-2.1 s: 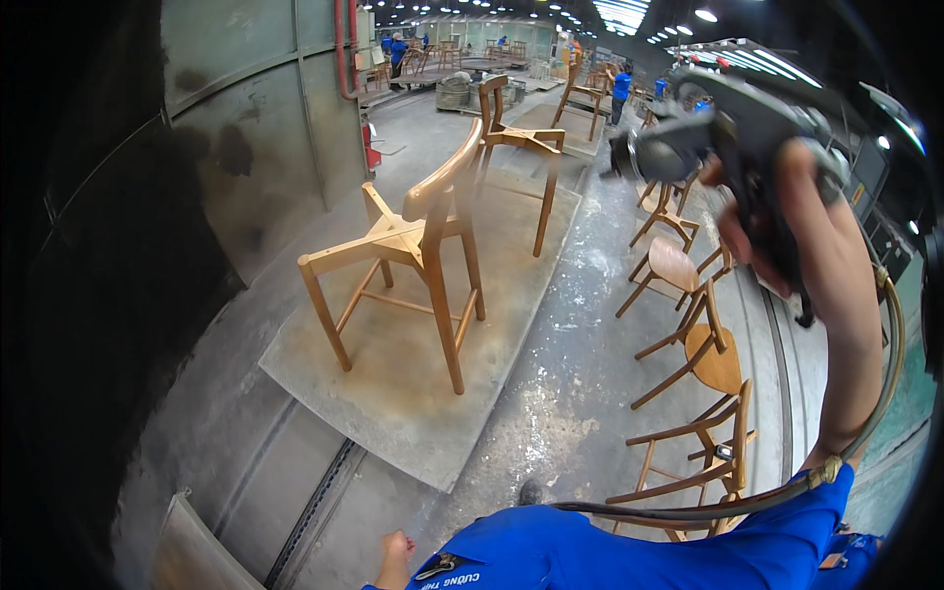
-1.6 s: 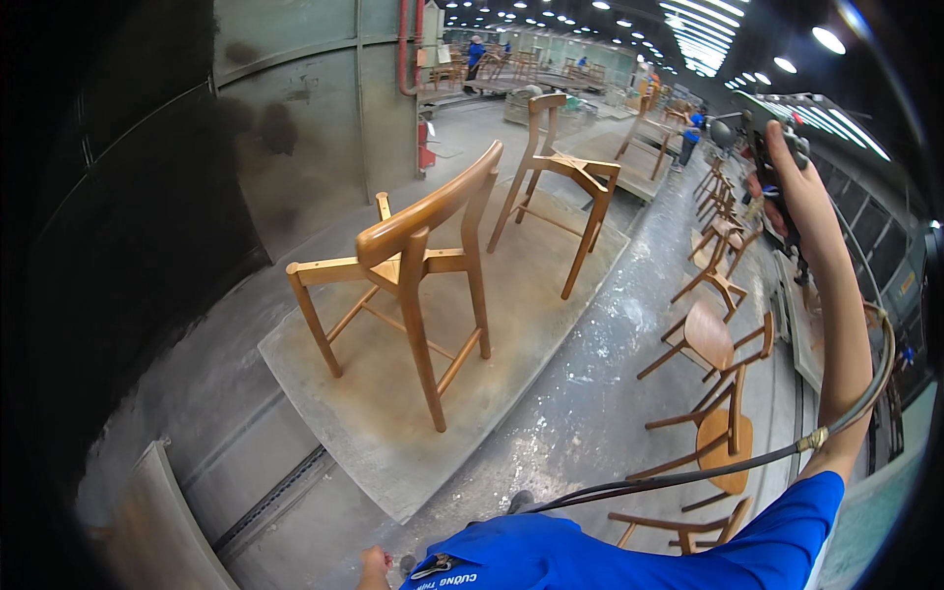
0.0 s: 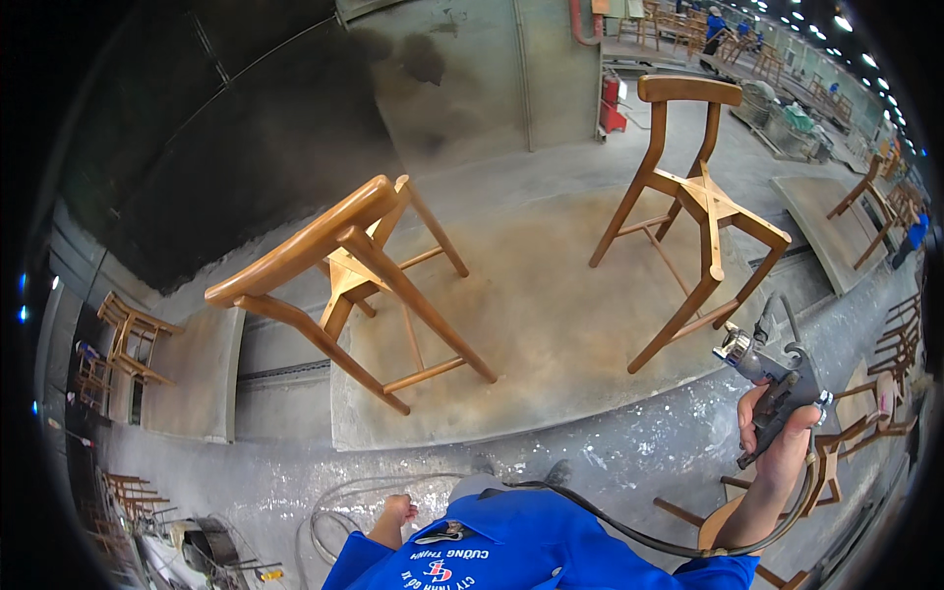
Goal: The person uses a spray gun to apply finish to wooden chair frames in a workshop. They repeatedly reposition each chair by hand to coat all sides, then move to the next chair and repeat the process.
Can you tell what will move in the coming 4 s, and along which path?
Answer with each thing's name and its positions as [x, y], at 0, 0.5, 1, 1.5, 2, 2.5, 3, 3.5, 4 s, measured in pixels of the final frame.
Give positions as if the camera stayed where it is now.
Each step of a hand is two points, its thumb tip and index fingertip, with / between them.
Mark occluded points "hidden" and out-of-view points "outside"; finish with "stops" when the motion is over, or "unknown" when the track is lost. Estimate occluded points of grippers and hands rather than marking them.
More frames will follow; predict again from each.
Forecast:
metal spray gun: [777, 386] [775, 393] [704, 422] [570, 461] [435, 508] [384, 456] [349, 547] [399, 576] [229, 522]
wooden chair frame: [358, 273] [358, 273] [358, 273] [358, 273] [358, 273] [358, 273] [392, 280] [337, 277] [373, 269]
dark spray gun hose: [656, 543] [696, 524] [674, 527] [566, 572] outside [317, 538] outside outside [245, 541]
left hand: [407, 496]/[411, 499] [417, 480]/[419, 484] [415, 491]/[418, 494] [394, 491]/[397, 494] [333, 432]/[335, 435] [311, 339]/[323, 348] [368, 258]/[389, 258] [330, 282]/[351, 276] [382, 322]/[398, 311]
right hand: [823, 422]/[760, 380] [826, 426]/[755, 389] [759, 461]/[692, 434] [572, 507]/[579, 467] [409, 519]/[442, 521] [359, 468]/[389, 468] [309, 552]/[369, 551] [365, 586]/[412, 568] [173, 559]/[307, 526]

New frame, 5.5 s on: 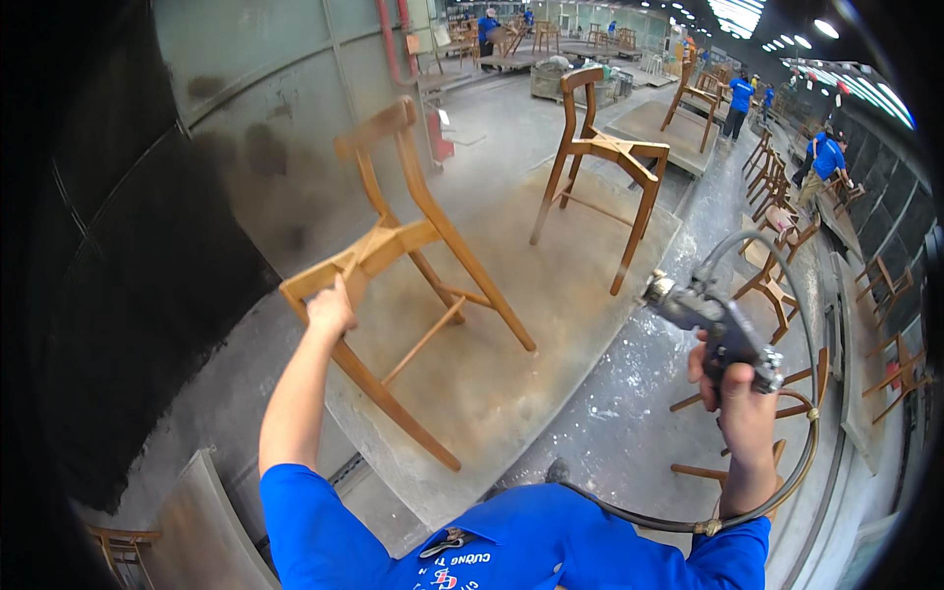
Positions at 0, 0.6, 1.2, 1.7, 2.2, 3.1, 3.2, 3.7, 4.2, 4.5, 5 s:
metal spray gun: [715, 327] [666, 418] [699, 332] [682, 189] [622, 150] [619, 233] [623, 234] [661, 233] [663, 265] [675, 264] [684, 247]
wooden chair frame: [386, 248] [380, 244] [373, 237] [378, 242] [380, 243] [375, 245] [379, 243] [416, 208] [422, 196] [425, 188] [430, 186]
dark spray gun hose: [671, 525] [639, 550] [690, 430] [694, 237] [660, 170] [675, 267] [676, 269] [638, 289] [617, 334] [760, 307] [755, 283]
left hand: [350, 327]/[333, 274] [328, 267]/[307, 270] [308, 252]/[292, 276] [302, 279]/[283, 295] [314, 283]/[286, 287] [309, 276]/[278, 279] [311, 272]/[281, 274] [342, 229]/[336, 241] [365, 204]/[355, 207] stops
right hand: [744, 374]/[702, 332] [670, 426]/[660, 435] [711, 326]/[694, 345] [712, 187]/[675, 194] [642, 144]/[614, 163] [622, 230]/[628, 249] [625, 231]/[631, 249] [678, 224]/[659, 246] [677, 262]/[663, 280] [693, 264]/[677, 279] [713, 253]/[679, 262]

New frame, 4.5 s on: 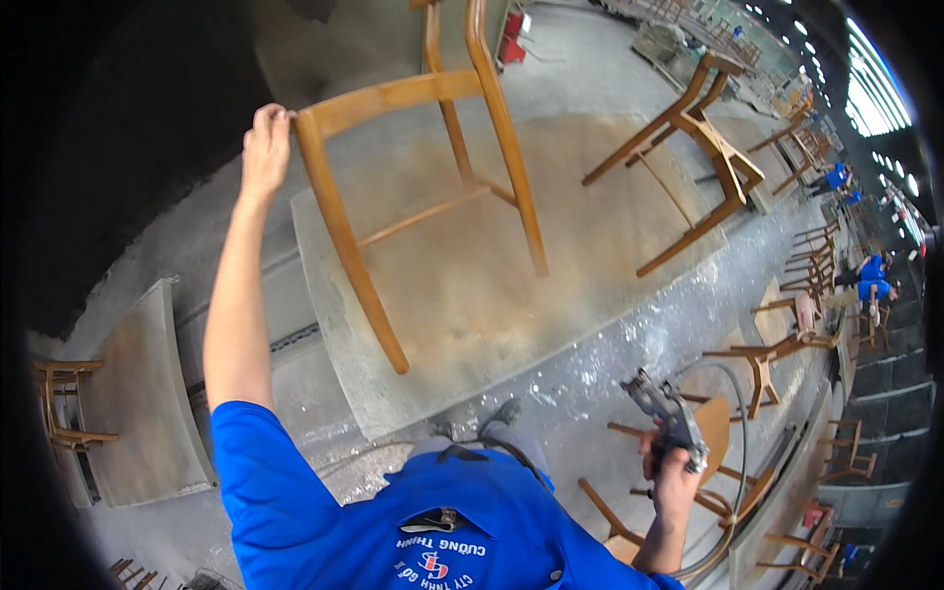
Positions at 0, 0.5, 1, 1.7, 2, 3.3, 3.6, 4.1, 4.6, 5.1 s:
metal spray gun: [665, 416] [686, 437] [656, 462] [632, 485] [622, 508] [645, 463] [721, 432] [754, 451] [733, 513] [746, 491]
wooden chair frame: [398, 100] [405, 99] [416, 110] [454, 132] [498, 187] [532, 186] [532, 186] [532, 186] [543, 184] [503, 188]
dark spray gun hose: [693, 568] [704, 569] outside outside [541, 541] [602, 543] [687, 496] [769, 533] outside outside
left hand: [282, 112]/[285, 112] [282, 113]/[290, 113] [295, 134]/[305, 124] [373, 162]/[390, 182] [445, 276]/[435, 260] [370, 435]/[368, 440] [421, 459]/[418, 460] [350, 351]/[355, 355] [516, 227]/[505, 262] [500, 251]/[503, 279]
right hand: [680, 454]/[655, 422] [702, 504]/[667, 432] [645, 524]/[651, 457] [615, 508]/[628, 490] [624, 517]/[610, 504] [659, 461]/[635, 474] [749, 439]/[702, 440] [773, 485]/[743, 453] [727, 562]/[718, 510] [744, 526]/[731, 485]

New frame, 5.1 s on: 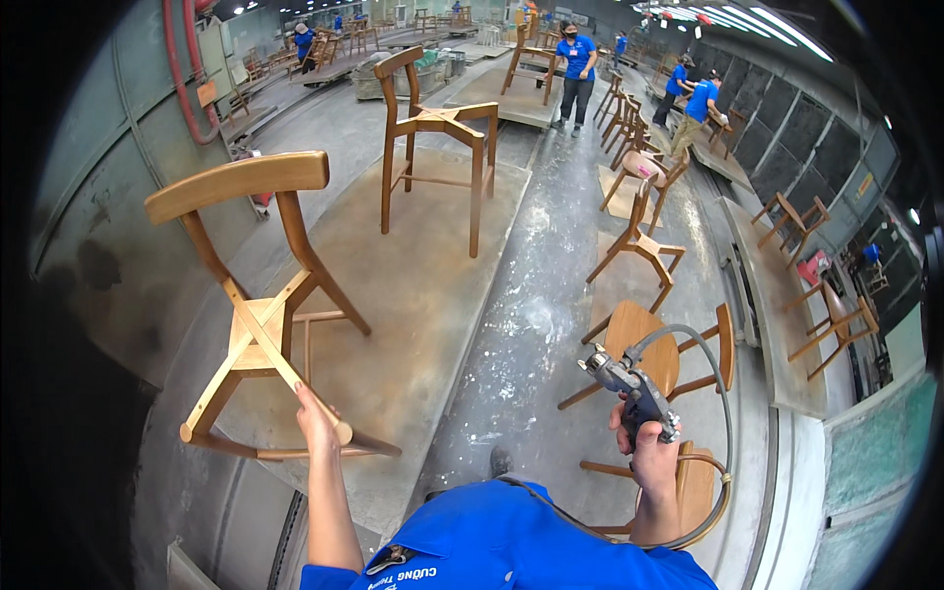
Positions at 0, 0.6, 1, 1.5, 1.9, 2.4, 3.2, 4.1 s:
metal spray gun: [634, 392] [534, 324] [506, 326] [479, 347] [527, 330] [572, 292] [521, 95] [562, 375]
wooden chair frame: [263, 333] [249, 311] [253, 309] [260, 313] [265, 316] [268, 313] [276, 309] [273, 269]
dark spray gun hose: [649, 546] [658, 446] [639, 450] [569, 481] [596, 499] [589, 502] [570, 450] [554, 510]
left hand: [297, 379]/[323, 394] [221, 366]/[219, 380] [235, 385]/[242, 402] [253, 398]/[261, 415] [259, 405]/[268, 420] [262, 403]/[271, 419] [275, 403]/[280, 417] [238, 433]/[244, 438]
right hand: [654, 431]/[622, 395] [562, 356]/[529, 327] [534, 359]/[502, 329] [538, 405]/[478, 349] [564, 388]/[523, 328] [623, 356]/[561, 298] [562, 93]/[527, 125] [571, 383]/[554, 392]

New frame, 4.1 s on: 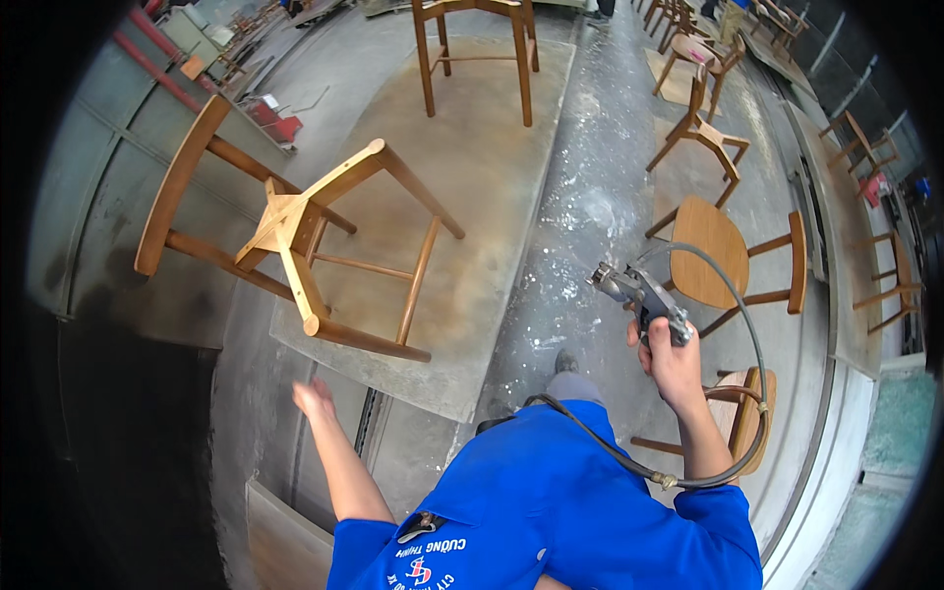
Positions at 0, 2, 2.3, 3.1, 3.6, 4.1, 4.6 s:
metal spray gun: [643, 298] [592, 97] [601, 139] [599, 177] [618, 116] [624, 103] [620, 114]
dark spray gun hose: [627, 463] [679, 162] [682, 209] [690, 251] [680, 205] [675, 194] [674, 208]
left hand: [295, 381]/[303, 382] [568, 226]/[574, 246] [561, 259]/[567, 281] [565, 297]/[570, 319] [564, 264]/[569, 290] [562, 246]/[566, 273] [549, 255]/[552, 282]
right hand: [655, 313]/[632, 316] [594, 92]/[607, 111] [611, 137]/[623, 154] [606, 176]/[624, 196] [642, 100]/[616, 136] [652, 90]/[622, 122] [646, 113]/[617, 128]

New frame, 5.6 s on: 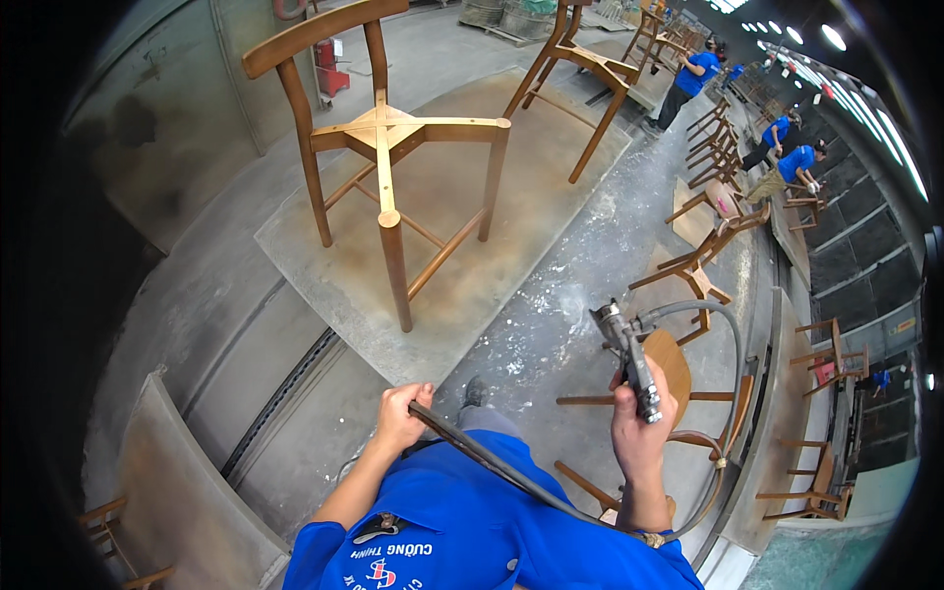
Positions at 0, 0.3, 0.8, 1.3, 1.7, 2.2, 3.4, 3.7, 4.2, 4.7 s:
metal spray gun: [628, 354] [607, 419] [464, 446] [320, 340] [311, 336] [306, 331] [407, 289] [465, 222] [439, 257] [529, 195]
dark spray gun hose: [538, 494] [532, 515] [525, 529] [478, 549] [463, 528] [461, 551] [475, 563] [481, 532] [501, 504] [501, 490]
left hand: [433, 385]/[417, 405] [431, 390]/[419, 407] [351, 424]/[354, 447] [295, 477]/[313, 486] [298, 516]/[319, 527] [290, 514]/[315, 523] [302, 451]/[318, 471] [309, 431]/[321, 455] [328, 409]/[334, 437] [320, 403]/[327, 433]
right hand: [608, 387]/[629, 357] [567, 485]/[612, 417] [460, 470]/[478, 435] [351, 366]/[331, 327] [325, 351]/[329, 334] [333, 344]/[326, 326] [406, 328]/[431, 291] [452, 259]/[484, 225] [427, 317]/[453, 249] [509, 224]/[537, 200]

